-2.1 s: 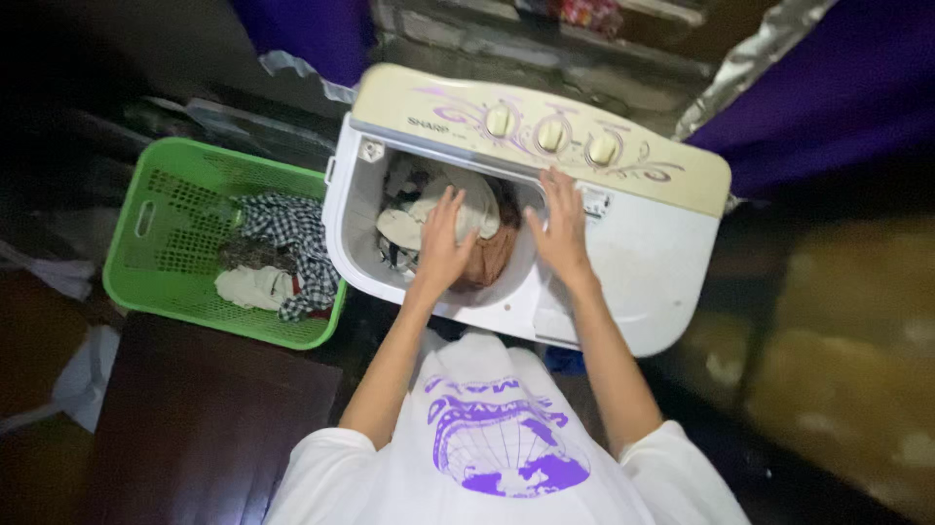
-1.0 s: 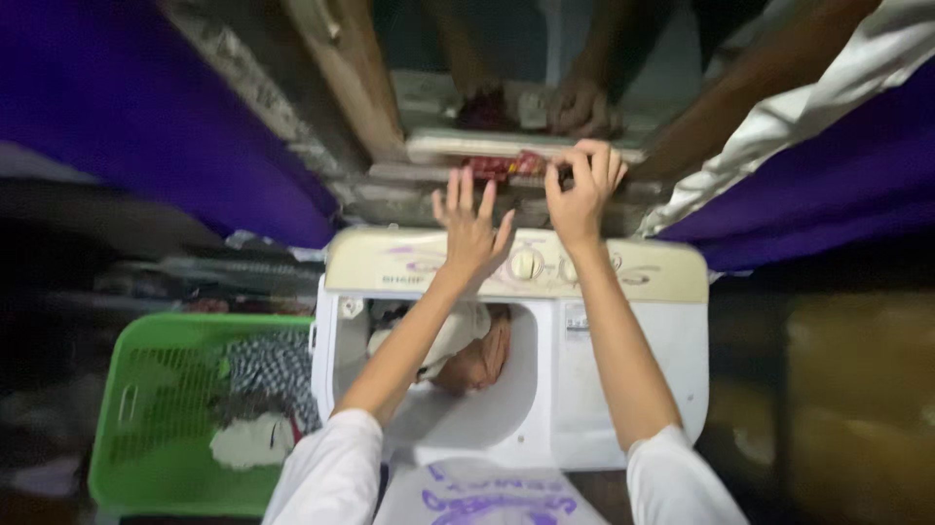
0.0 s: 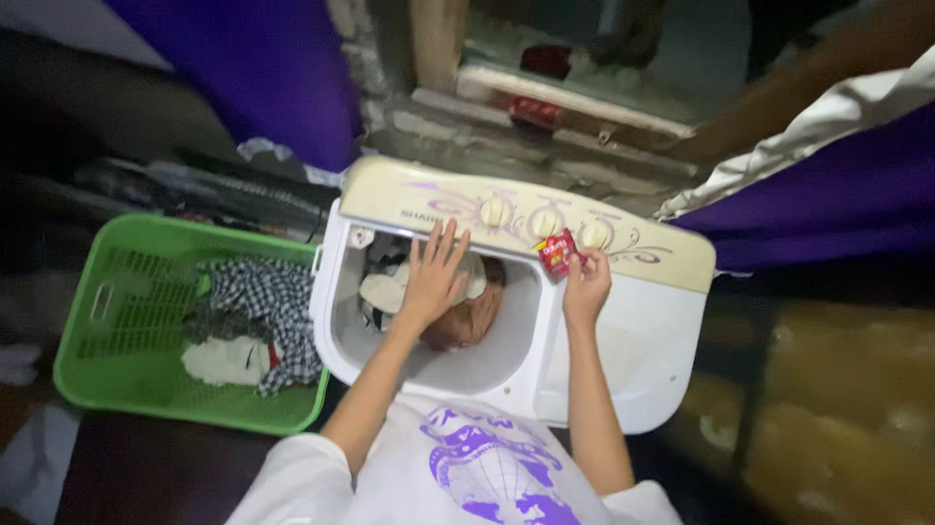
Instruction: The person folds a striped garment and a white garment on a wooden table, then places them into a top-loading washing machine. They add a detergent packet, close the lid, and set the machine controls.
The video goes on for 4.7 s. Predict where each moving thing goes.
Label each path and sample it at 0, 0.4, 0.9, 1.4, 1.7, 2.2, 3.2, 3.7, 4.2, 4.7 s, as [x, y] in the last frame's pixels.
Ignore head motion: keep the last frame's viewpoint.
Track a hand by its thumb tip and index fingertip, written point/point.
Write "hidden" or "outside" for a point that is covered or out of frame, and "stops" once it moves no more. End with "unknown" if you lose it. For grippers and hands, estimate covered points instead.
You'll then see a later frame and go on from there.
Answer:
red Downy sachet: [558, 254] [475, 318] [414, 404] [436, 444] [449, 439] [413, 430] [456, 440] [422, 449] [416, 448] [447, 405]
left hand: [464, 278]/[465, 232] [447, 332]/[436, 289] [404, 405]/[403, 398] [433, 431]/[431, 420] [448, 426]/[444, 420] [418, 420]/[416, 410] [443, 431]/[451, 419] [415, 434]/[409, 425] [402, 434]/[415, 418] [433, 414]/[428, 404]
right hand: [572, 256]/[579, 249] [500, 314]/[501, 309] [434, 401]/[431, 385] [467, 418]/[471, 416] [472, 435]/[477, 433] [433, 430]/[440, 425] [474, 430]/[481, 425] [449, 426]/[453, 419] [442, 442]/[447, 414] [457, 406]/[462, 388]

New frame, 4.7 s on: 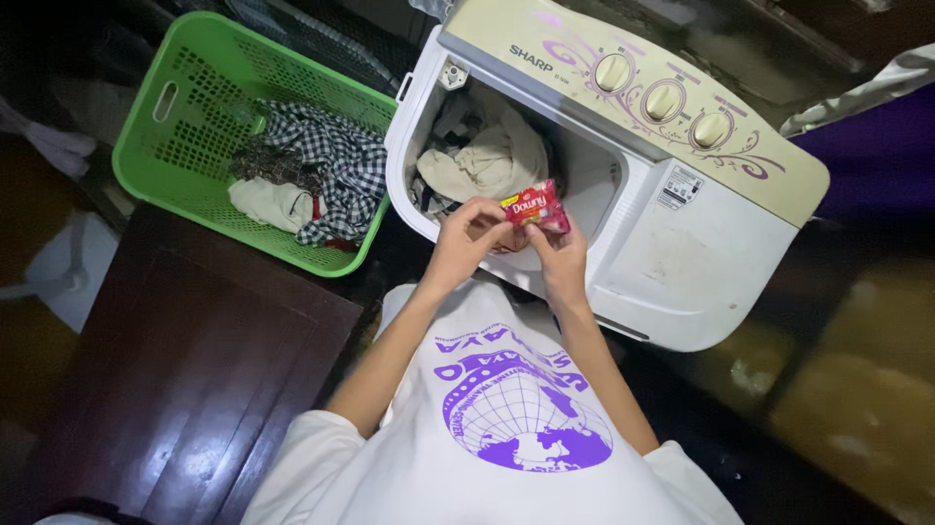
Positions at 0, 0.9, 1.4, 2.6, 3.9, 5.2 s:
red Downy sachet: [535, 209] [514, 238] [520, 234] [522, 237] [508, 237] [494, 218]
left hand: [509, 228]/[504, 218] [503, 243]/[499, 230] [506, 246]/[500, 233] [516, 240]/[505, 231] [496, 234]/[492, 225] [481, 221]/[485, 210]
right hand: [531, 228]/[538, 212] [536, 237]/[535, 227] [535, 248]/[538, 239] [541, 237]/[544, 230] [526, 235]/[531, 230] [513, 230]/[518, 223]

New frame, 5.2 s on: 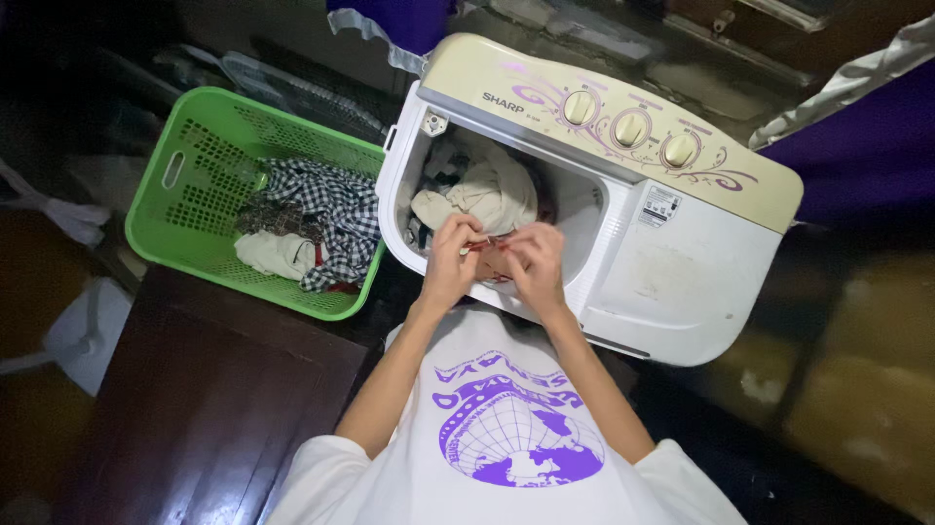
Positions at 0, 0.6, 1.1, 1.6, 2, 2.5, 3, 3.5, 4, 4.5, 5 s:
red Downy sachet: [489, 248] [493, 251] [486, 246] [491, 243] [492, 238] [485, 248] [487, 246] [504, 233] [558, 162] [564, 151] [541, 148]
left hand: [477, 252]/[479, 241] [480, 250]/[486, 241] [475, 252]/[475, 246] [474, 254]/[476, 245] [471, 250]/[475, 242] [473, 259]/[469, 248] [476, 258]/[477, 246] [486, 234]/[489, 222] [560, 144]/[558, 141] [595, 136]/[584, 123] [630, 236]/[637, 207]
right hand: [509, 258]/[512, 251] [508, 255]/[512, 251] [503, 252]/[503, 244] [502, 259]/[507, 251] [508, 246]/[509, 237] [503, 257]/[504, 250] [510, 252]/[509, 243] [522, 234]/[525, 227] [606, 132]/[612, 126] [632, 128]/[641, 108] [678, 215]/[688, 205]

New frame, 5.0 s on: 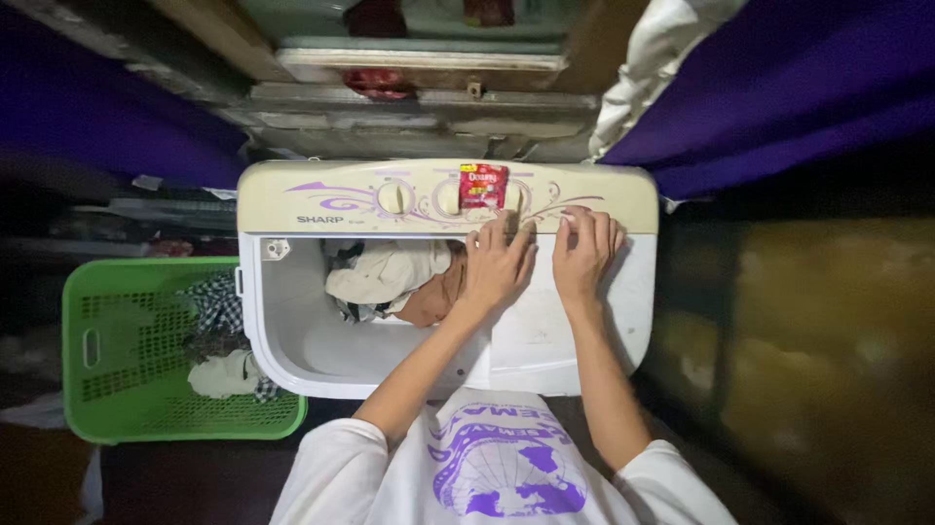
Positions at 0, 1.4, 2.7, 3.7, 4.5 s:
left hand: [530, 253]/[527, 225] [498, 363]/[492, 334] outside outside outside
right hand: [563, 223]/[568, 212] [519, 372]/[541, 357] outside outside outside

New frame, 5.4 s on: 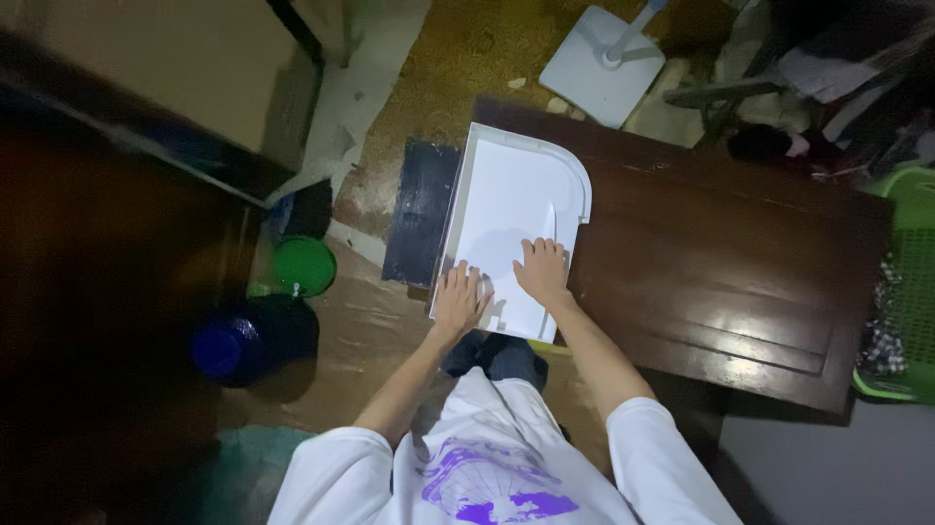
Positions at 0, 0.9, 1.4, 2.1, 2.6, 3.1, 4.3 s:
white washing machine lid: [514, 226] [521, 228] [511, 214] [507, 250] [654, 396] outside outside
left hand: [490, 295]/[475, 271] [484, 292]/[475, 261] [463, 293]/[455, 268] [436, 295]/[433, 279] [559, 355]/[577, 346] [669, 492]/[685, 496] outside
right hand: [515, 265]/[526, 242] [508, 302]/[519, 283] [513, 267]/[529, 252] [543, 305]/[558, 292] [613, 436]/[625, 447] outside outside

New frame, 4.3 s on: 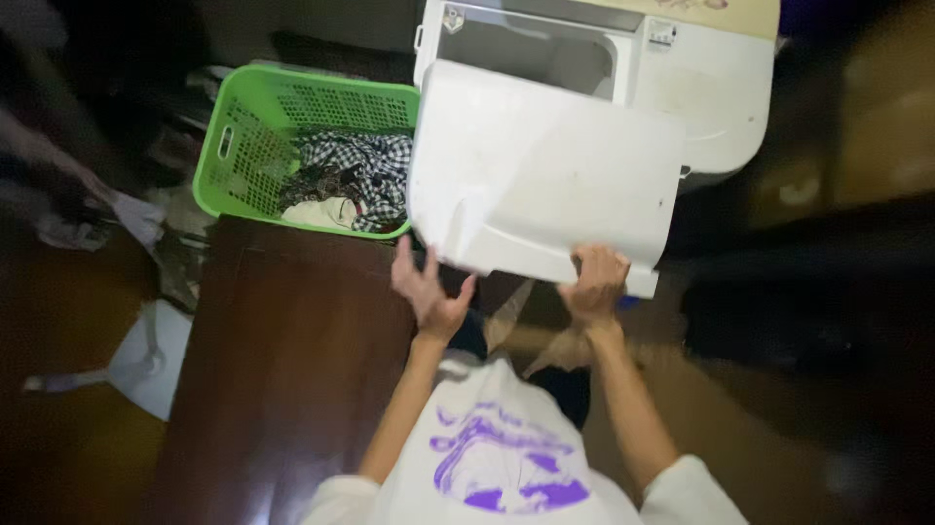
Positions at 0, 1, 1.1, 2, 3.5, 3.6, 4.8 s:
white washing machine lid: [544, 178] [566, 138] [565, 137] [553, 152] [636, 187] stops
cream wash timer knob: hidden [605, 14] [605, 14] [605, 14] [645, 61] [632, 75] [620, 55]
cream wash selector knob: hidden [661, 23] [661, 23] [661, 23] [713, 69] [702, 82] [694, 63]
left hand: [475, 278]/[427, 247] [497, 231]/[453, 193] [496, 233]/[452, 196] [514, 209]/[490, 176] [668, 95]/[650, 69] [663, 87]/[644, 69] [639, 70]/[635, 50]
right hand: [566, 270]/[576, 258] [562, 228]/[575, 207] [558, 225]/[575, 207] [580, 202]/[615, 177] [710, 66]/[735, 34] [704, 68]/[726, 33] [690, 55]/[706, 50]

